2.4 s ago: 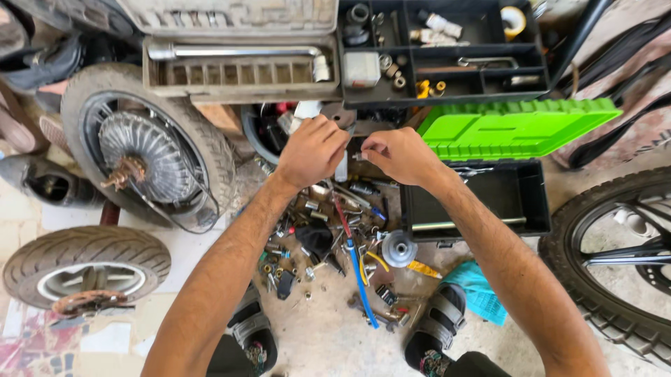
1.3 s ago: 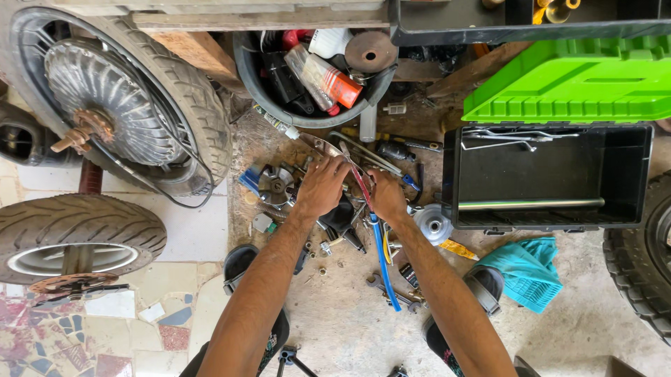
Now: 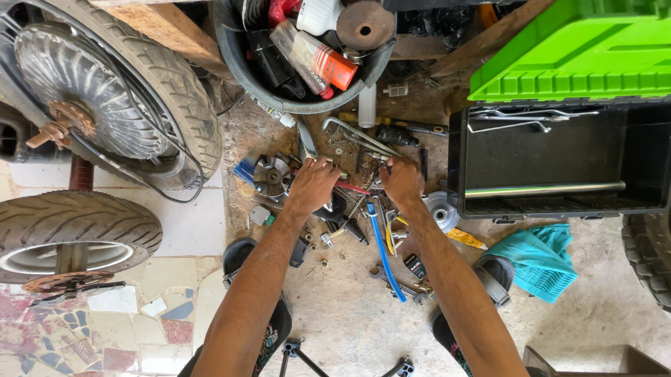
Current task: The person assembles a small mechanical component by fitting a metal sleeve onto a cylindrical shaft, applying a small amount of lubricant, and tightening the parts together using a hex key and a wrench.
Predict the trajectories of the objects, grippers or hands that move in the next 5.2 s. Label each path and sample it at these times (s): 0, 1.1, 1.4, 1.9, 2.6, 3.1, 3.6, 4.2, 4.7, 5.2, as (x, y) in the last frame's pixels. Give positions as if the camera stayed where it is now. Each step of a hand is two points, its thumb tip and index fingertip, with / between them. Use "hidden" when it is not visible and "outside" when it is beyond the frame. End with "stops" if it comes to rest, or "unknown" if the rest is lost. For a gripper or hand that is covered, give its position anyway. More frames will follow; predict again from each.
silver locking pliers: (310, 152) (312, 176) stops
left hand: (329, 182)/(336, 174) (345, 141)/(362, 107) (339, 128)/(345, 105) (332, 134)/(335, 124) (327, 143)/(333, 128) (313, 127)/(326, 107) (321, 139)/(323, 137) (330, 145)/(326, 139) (366, 155)/(368, 145) outside
right hand: (382, 170)/(390, 163) (383, 128)/(380, 124) (376, 115)/(370, 112) (357, 112)/(355, 106) (359, 114)/(354, 105) (360, 107)/(363, 104) (366, 112)/(359, 125) (354, 130)/(354, 137) (378, 130)/(372, 124) outside

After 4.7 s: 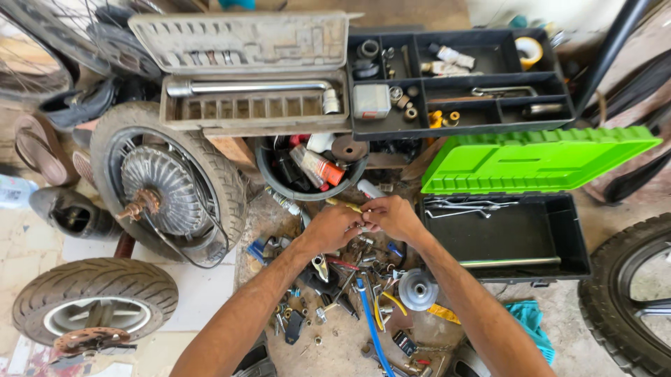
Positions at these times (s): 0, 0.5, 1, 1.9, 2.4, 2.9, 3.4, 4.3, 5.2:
left hand: (358, 232)/(359, 225) (401, 137)/(400, 122) (401, 79)/(405, 64) (386, 72)/(402, 56) (387, 75)/(400, 61) (389, 71)/(398, 63) (391, 73)/(399, 59) (391, 75)/(397, 60) (388, 69)/(399, 52)
right hand: (367, 215)/(363, 211) (425, 121)/(422, 121) (425, 89)/(422, 81) (407, 65)/(406, 62) (416, 68)/(412, 67) (406, 114)/(420, 113) (405, 121)/(418, 114) (409, 75)/(416, 67) (434, 89)/(432, 81)

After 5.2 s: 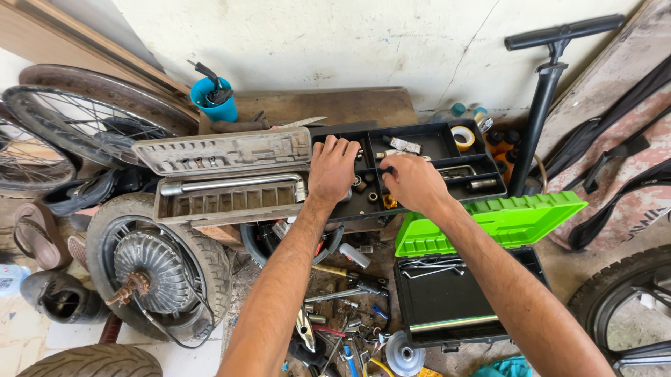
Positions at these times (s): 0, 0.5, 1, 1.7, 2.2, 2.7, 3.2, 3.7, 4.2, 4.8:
small finned metal component with green connector: hidden hidden hidden hidden hidden (269, 354) (273, 343) (292, 347) (292, 338) (295, 341)
left hand: (348, 161)/(355, 149) (384, 229)/(392, 218) (339, 289)/(343, 280) (265, 332)/(267, 332) (259, 348)/(261, 342) (255, 348)/(257, 345) (263, 369)/(267, 335) (289, 353)/(290, 335) (295, 348)/(293, 334) (296, 354)/(294, 338)
right hand: (387, 177)/(385, 169) (401, 217)/(399, 206) (378, 276)/(376, 263) (318, 352)/(315, 340) (290, 365)/(283, 352) (270, 369)/(267, 342) (279, 359)/(285, 328) (299, 357)/(296, 350) (337, 338)/(334, 328) (335, 333)/(336, 327)

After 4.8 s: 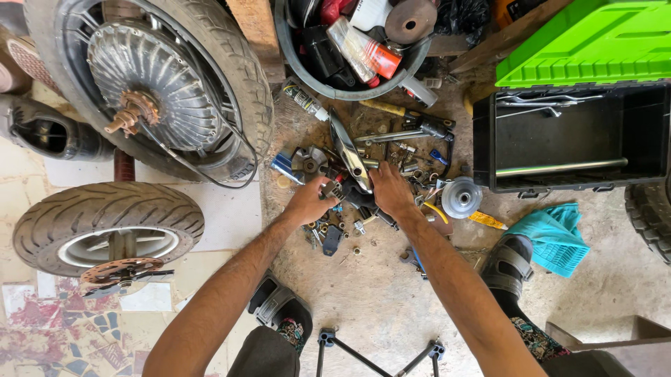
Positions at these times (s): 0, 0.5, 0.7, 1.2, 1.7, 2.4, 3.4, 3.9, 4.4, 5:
small finned metal component with green connector: (332, 190) (331, 190) (331, 195) (337, 187) (322, 168) (292, 199) (286, 234) (271, 252) (285, 251) (280, 246)
red-handled toothbrush: (377, 178) (379, 185) (392, 194) (369, 195) (357, 193) (326, 238) (329, 293) (343, 319) (362, 331) (353, 330)
left hand: (336, 202)/(330, 186) (335, 204)/(328, 188) (336, 206)/(328, 188) (340, 201)/(336, 182) (335, 180)/(318, 155) (308, 208)/(280, 186) (309, 240)/(281, 218) (294, 267)/(261, 235) (313, 268)/(281, 233) (307, 261)/(277, 229)
right hand: (375, 183)/(375, 177) (383, 192)/(382, 186) (393, 189)/(397, 181) (370, 196)/(368, 189) (360, 199)/(366, 196) (329, 238)/(334, 234) (329, 291)/(333, 281) (344, 312)/(347, 300) (354, 322)/(362, 309) (350, 318)/(357, 310)

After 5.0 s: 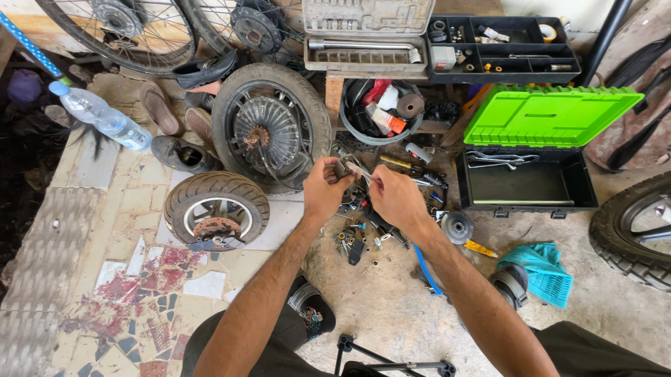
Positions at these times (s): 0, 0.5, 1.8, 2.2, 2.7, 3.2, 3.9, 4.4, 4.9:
small finned metal component with green connector: (341, 170) (344, 175) (350, 169) (345, 169) (345, 173) (343, 168) (349, 167) (349, 170) (363, 166)
red-handled toothbrush: (373, 179) (372, 177) (402, 175) (381, 174) (373, 181) (373, 179) (384, 181) (384, 181) (397, 177)
left hand: (352, 176)/(340, 163) (355, 183)/(344, 168) (355, 182)/(344, 166) (353, 178)/(338, 164) (355, 179)/(339, 166) (353, 176)/(339, 162) (358, 177)/(345, 163) (361, 179)/(352, 163) (361, 176)/(357, 159)
right hand: (372, 182)/(375, 180) (371, 180)/(373, 177) (388, 169)/(389, 167) (377, 177)/(380, 176) (373, 182)/(378, 182) (372, 181)/(375, 179) (377, 182)/(379, 177) (381, 183)/(383, 182) (389, 173)/(390, 168)

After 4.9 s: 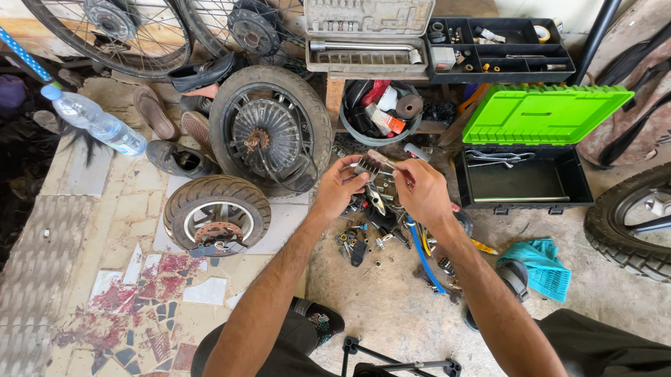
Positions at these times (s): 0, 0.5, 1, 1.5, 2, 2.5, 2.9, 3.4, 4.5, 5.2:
small finned metal component with green connector: (368, 167) (367, 168) (372, 169) (374, 169) (374, 174) (377, 177) (368, 174) (373, 173) (454, 168) (525, 154)
red-handled toothbrush: (405, 176) (404, 180) (409, 181) (411, 178) (412, 181) (413, 182) (420, 183) (425, 184) (529, 179) (612, 200)
left hand: (366, 176)/(362, 160) (370, 177)/(365, 157) (371, 177)/(366, 160) (371, 178)/(370, 160) (369, 175)/(373, 161) (367, 176)/(375, 164) (373, 182)/(374, 160) (374, 180)/(375, 160) (456, 187)/(453, 147) (525, 185)/(533, 139)
right hand: (396, 172)/(397, 167) (395, 177)/(398, 173) (399, 176)/(401, 168) (401, 175)/(403, 170) (400, 176)/(402, 170) (404, 183)/(403, 173) (411, 185)/(412, 178) (414, 183)/(416, 177) (516, 181)/(519, 170) (589, 201)/(592, 188)

